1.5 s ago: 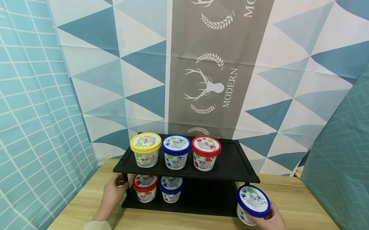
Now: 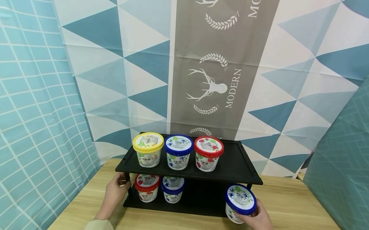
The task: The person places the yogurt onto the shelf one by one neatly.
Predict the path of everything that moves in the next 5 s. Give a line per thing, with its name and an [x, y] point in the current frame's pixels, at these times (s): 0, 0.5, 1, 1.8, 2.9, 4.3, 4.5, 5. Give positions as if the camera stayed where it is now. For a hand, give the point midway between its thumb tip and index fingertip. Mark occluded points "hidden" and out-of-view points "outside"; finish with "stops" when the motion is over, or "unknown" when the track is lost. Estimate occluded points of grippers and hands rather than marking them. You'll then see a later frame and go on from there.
yogurt cup with blue lid: [240, 204] [236, 203] [232, 201] [226, 198] [215, 194] [205, 192] [203, 192] [201, 192]
right hand: [240, 206] [236, 205] [232, 203] [227, 200] [215, 194] [204, 192] stops

